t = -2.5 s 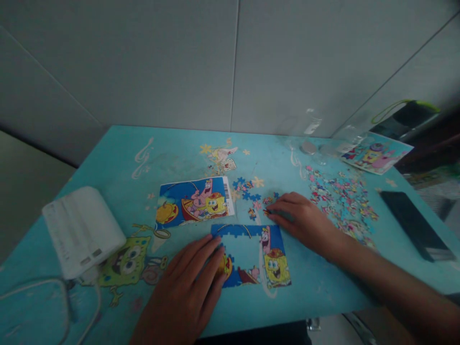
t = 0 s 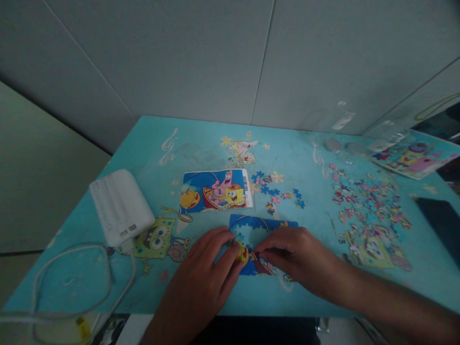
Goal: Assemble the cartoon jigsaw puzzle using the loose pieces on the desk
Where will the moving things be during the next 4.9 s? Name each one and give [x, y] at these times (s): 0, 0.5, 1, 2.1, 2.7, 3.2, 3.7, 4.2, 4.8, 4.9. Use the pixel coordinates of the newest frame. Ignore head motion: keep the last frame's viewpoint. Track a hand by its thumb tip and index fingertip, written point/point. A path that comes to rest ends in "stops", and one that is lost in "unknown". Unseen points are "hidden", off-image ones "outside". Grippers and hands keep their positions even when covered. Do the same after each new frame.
blue jigsaw piece with red and yellow stripes: [254, 255] [253, 255] [268, 238] [272, 243] [261, 250] [252, 253] stops
right hand: [262, 256]/[255, 260] [260, 257]/[254, 259] [275, 244]/[258, 237] [274, 241]/[275, 247] [265, 252]/[259, 254] [260, 255]/[254, 263] [258, 255]/[253, 260] [257, 258]/[252, 260] [291, 263]/[277, 253] [298, 269]/[285, 251]

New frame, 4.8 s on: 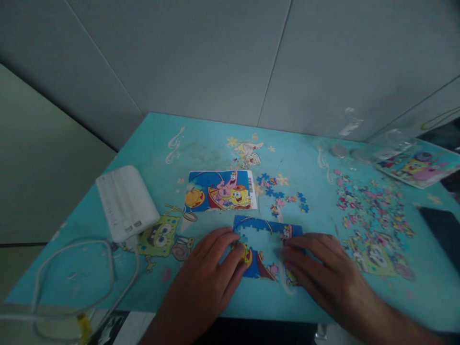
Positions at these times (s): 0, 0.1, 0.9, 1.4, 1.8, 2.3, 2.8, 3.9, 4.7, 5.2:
dark multicolored jigsaw piece: [275, 211] [275, 211] [275, 207] [267, 239] [266, 252] [266, 258] [265, 259] [264, 258] [266, 261] [268, 257]
right hand: [295, 268]/[281, 257] [301, 273]/[288, 255] [276, 213]/[270, 208] [270, 239]/[262, 241] [270, 254]/[257, 253] [272, 257]/[261, 259] [272, 258]/[262, 261] [270, 261]/[260, 264] [283, 268]/[268, 276] [279, 257]/[266, 255]

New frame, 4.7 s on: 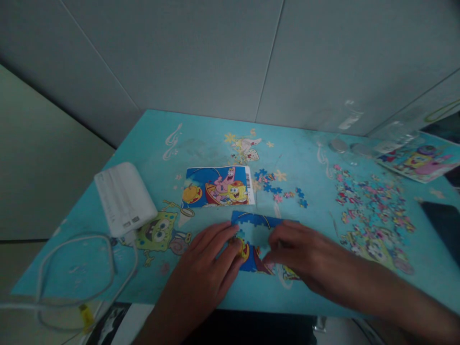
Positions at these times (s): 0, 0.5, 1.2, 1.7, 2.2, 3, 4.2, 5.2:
dark multicolored jigsaw piece: [262, 255] [264, 251] [261, 252] [263, 247] [260, 252] hidden [279, 234] [274, 234]
right hand: [279, 262]/[265, 270] [275, 251]/[263, 250] [266, 258]/[260, 254] [271, 252]/[260, 252] [264, 261]/[264, 258] [287, 176]/[281, 174] [297, 246]/[284, 238] [284, 245]/[277, 242]

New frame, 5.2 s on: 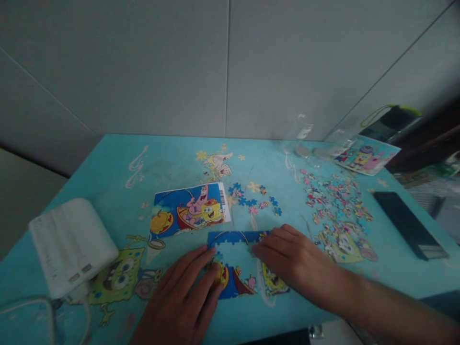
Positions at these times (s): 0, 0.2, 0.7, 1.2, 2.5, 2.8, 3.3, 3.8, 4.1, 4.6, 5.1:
dark multicolored jigsaw piece: [253, 249] [264, 224] [267, 220] stops
blue jigsaw piece: [236, 186] [236, 186] [236, 186] [239, 186] [224, 256] [222, 258] [227, 263] [231, 268] [232, 265] [232, 255] [233, 257]
left hand: [212, 284]/[221, 269] [213, 285]/[221, 270] [213, 283]/[220, 269] [212, 284]/[221, 271] [218, 284]/[222, 273] [220, 283]/[223, 271] [219, 277]/[220, 269] [218, 282]/[220, 275] [218, 283]/[222, 275] [220, 280]/[220, 271] [219, 284]/[223, 269]
right hand: [263, 259]/[256, 257] [270, 227]/[263, 226] [275, 219]/[268, 219] [242, 190]/[245, 188] [232, 259]/[225, 262] [231, 259]/[224, 260] [240, 266]/[231, 263] [242, 267]/[232, 268] [244, 264]/[232, 265] [246, 256]/[236, 256] [243, 254]/[230, 257]

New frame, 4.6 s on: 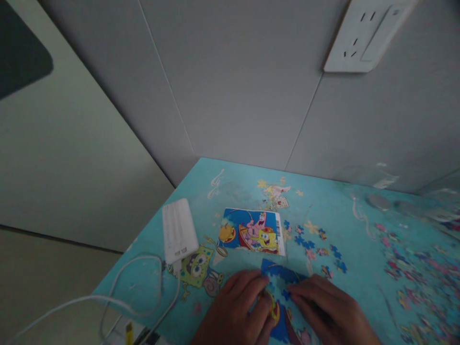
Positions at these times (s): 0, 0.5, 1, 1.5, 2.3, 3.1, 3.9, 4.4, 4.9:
blue jigsaw piece: [286, 293] [289, 296] [282, 297] [283, 295] [281, 292] [276, 290] [275, 292] [276, 288] [301, 266]
left hand: [271, 314]/[270, 305] [270, 318]/[275, 304] [268, 319]/[273, 307] [269, 318]/[274, 305] [269, 318]/[275, 304] [269, 317]/[273, 305] [266, 314]/[272, 303] [264, 314]/[271, 303] [262, 313]/[266, 301]
right hand: [300, 302]/[290, 297] [298, 298]/[285, 295] [290, 300]/[281, 295] [293, 300]/[284, 298] [290, 298]/[279, 290] [284, 303]/[273, 285] [281, 299]/[274, 290] [283, 297]/[271, 287] [308, 271]/[301, 265]

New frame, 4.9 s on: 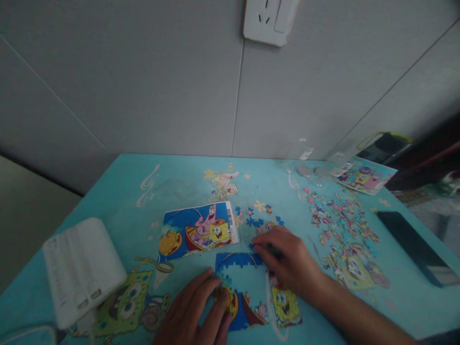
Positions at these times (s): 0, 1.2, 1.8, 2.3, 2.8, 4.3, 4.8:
small blue jigsaw piece: [238, 210] [241, 211] [269, 262] [267, 265] [264, 269] stops
right hand: [259, 248]/[252, 245] [242, 216]/[240, 210] [273, 263]/[270, 266] [273, 269]/[268, 267] [269, 279]/[262, 270] [268, 269]/[271, 268] [266, 272]/[276, 269]

